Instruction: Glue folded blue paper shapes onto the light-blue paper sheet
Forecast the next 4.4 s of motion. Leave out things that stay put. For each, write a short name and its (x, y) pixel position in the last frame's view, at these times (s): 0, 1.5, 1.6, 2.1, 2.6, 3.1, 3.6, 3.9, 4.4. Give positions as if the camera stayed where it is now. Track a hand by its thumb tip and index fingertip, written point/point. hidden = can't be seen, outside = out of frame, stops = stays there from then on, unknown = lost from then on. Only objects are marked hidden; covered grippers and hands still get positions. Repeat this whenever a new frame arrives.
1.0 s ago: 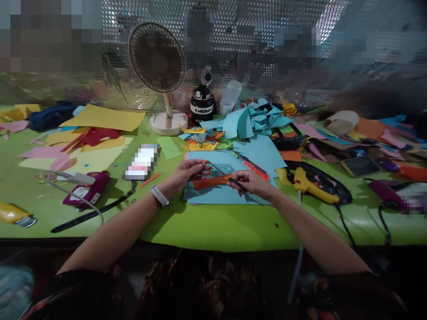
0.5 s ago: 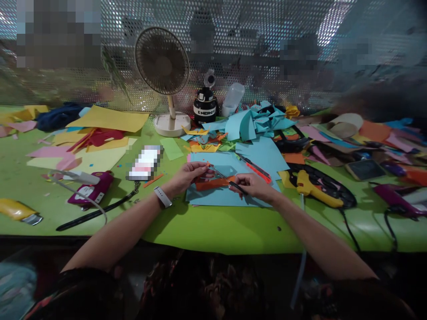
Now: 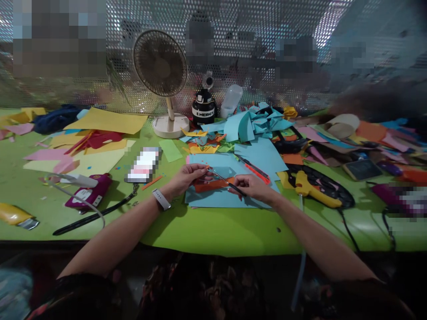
thin orange paper strip: (207, 169) (205, 170) (205, 170) (205, 172) (205, 175) (206, 175) (207, 178) (205, 181) (201, 187)
left hand: (207, 170)/(209, 170) (206, 167)/(210, 159) (207, 166)/(210, 159) (207, 168)/(208, 156) (208, 171)/(210, 156) (207, 172)/(209, 155) (208, 174)/(210, 156) stops

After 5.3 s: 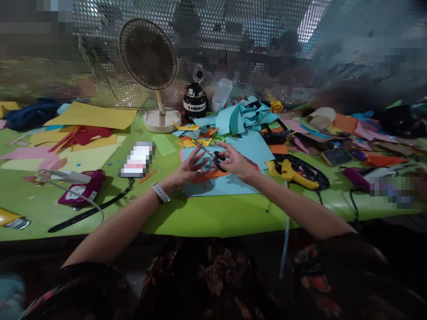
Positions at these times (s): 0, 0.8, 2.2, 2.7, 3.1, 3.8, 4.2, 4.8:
black-handled scissors: (213, 156) (219, 159) (247, 115) (222, 129) (212, 139) (220, 131) (217, 134) (231, 135)
left hand: (204, 175)/(202, 143) (203, 173)/(198, 141) (212, 154)/(207, 123) (212, 147)/(205, 121) (216, 154)/(210, 122) (211, 152)/(205, 125) (211, 149)/(205, 125) (207, 158)/(205, 160)
right hand: (215, 165)/(215, 144) (219, 163)/(219, 148) (238, 118)/(241, 114) (217, 139)/(218, 132) (211, 147)/(212, 131) (213, 140)/(215, 134) (214, 145)/(216, 135) (228, 140)/(229, 140)

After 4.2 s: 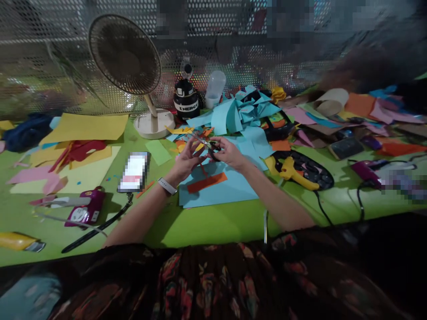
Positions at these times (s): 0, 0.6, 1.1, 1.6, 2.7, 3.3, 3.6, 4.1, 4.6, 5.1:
black-handled scissors: (209, 145) (224, 141) (232, 143) (234, 152) (229, 153) stops
yellow glue gun: (295, 175) (295, 175) (295, 175) (295, 175) (295, 175) (295, 175) (295, 175) (289, 169) (291, 172) (292, 171)
wide orange paper strip: (207, 182) (207, 182) (207, 182) (207, 182) (185, 178) (166, 155) (162, 155) (153, 153) stops
left hand: (205, 159)/(197, 132) (202, 167)/(201, 167) (166, 141)/(163, 145) (161, 128)/(160, 131) unknown
right hand: (208, 154)/(210, 141) (223, 144)/(224, 143) (234, 147)/(234, 143) (236, 155)/(235, 151) (187, 163)/(187, 161) (178, 147)/(182, 145) (185, 143)/(186, 141) (285, 169)/(279, 161) (295, 181)/(290, 162) (289, 178)/(292, 158)

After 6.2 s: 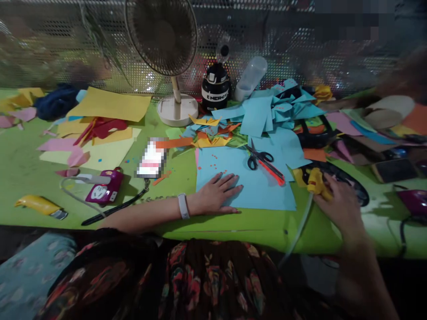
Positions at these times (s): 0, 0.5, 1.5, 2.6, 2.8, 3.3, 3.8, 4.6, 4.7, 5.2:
yellow glue gun: (318, 184) (319, 185) hidden hidden hidden (343, 188) stops
yellow dotted paper shape: (211, 140) (211, 140) (211, 140) (242, 120) (256, 111) (232, 123) stops
left hand: (237, 214)/(242, 187) (232, 209)/(238, 186) (232, 215)/(236, 188) (219, 176)/(219, 168) (213, 172)/(212, 166) (214, 173)/(213, 167) (212, 171)/(212, 167) (213, 166)/(212, 161) (213, 166)/(212, 161) (223, 190)/(229, 177)
right hand: (314, 191)/(323, 172) (320, 193)/(323, 175) (279, 158)/(272, 148) (258, 127)/(259, 125) (268, 116)/(268, 114) (247, 130)/(242, 129) (218, 119)/(216, 121) (238, 162)/(236, 155) (250, 162)/(247, 157) (267, 173)/(268, 161)

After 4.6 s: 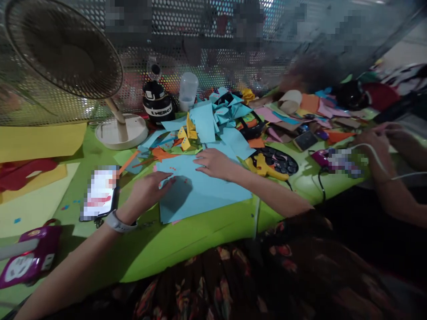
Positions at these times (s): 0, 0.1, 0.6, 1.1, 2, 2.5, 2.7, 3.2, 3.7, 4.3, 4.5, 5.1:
wide orange paper strip: (128, 163) (128, 163) (128, 163) (128, 163) (119, 144) (113, 132) (117, 138) (125, 150) (132, 161) stops
folded light-blue paper shape: hidden hidden hidden (136, 166) (141, 158) (113, 99) (136, 116) (186, 155) (193, 165) (197, 184) (200, 195) (205, 202)
left hand: (173, 181)/(173, 176) (172, 181)/(173, 176) (189, 202)/(192, 186) (204, 233)/(209, 203) (143, 154)/(139, 155) (119, 113)/(116, 111) (168, 141)/(166, 141) (165, 154)/(168, 150) (173, 158)/(178, 147) (189, 198)/(183, 189) (191, 210)/(185, 201) (196, 217)/(189, 213)
right hand: (198, 169)/(194, 163) (207, 166)/(205, 163) (226, 172)/(223, 160) (224, 170)/(218, 163) (225, 163)/(221, 157) (232, 159)/(229, 152) (225, 160)/(220, 147) (206, 159)/(208, 160) (216, 165)/(217, 164) (214, 178)/(215, 179) (243, 170)/(238, 162) (266, 173)/(266, 161)

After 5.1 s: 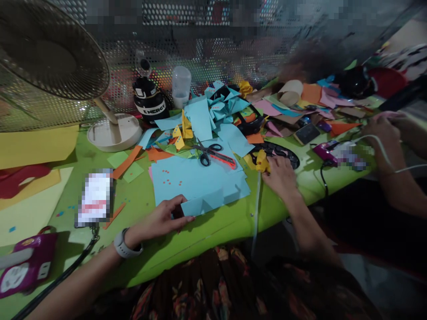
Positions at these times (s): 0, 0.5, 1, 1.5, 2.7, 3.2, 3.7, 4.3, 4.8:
yellow glue gun: (262, 162) (273, 147) (182, 185) (188, 194) stops
folded light-blue paper shape: (202, 204) (194, 189) (179, 188) (183, 182) (183, 176) stops
left hand: (193, 220)/(186, 216) (188, 207)/(180, 200) (181, 198)/(173, 194) stops
right hand: (265, 170)/(266, 157) (277, 145)/(269, 136) (202, 193)/(201, 184) (199, 202)/(202, 195) (204, 201)/(201, 195) (203, 201)/(200, 194) (204, 201)/(200, 195) (204, 200)/(203, 197) (202, 202)/(204, 198)

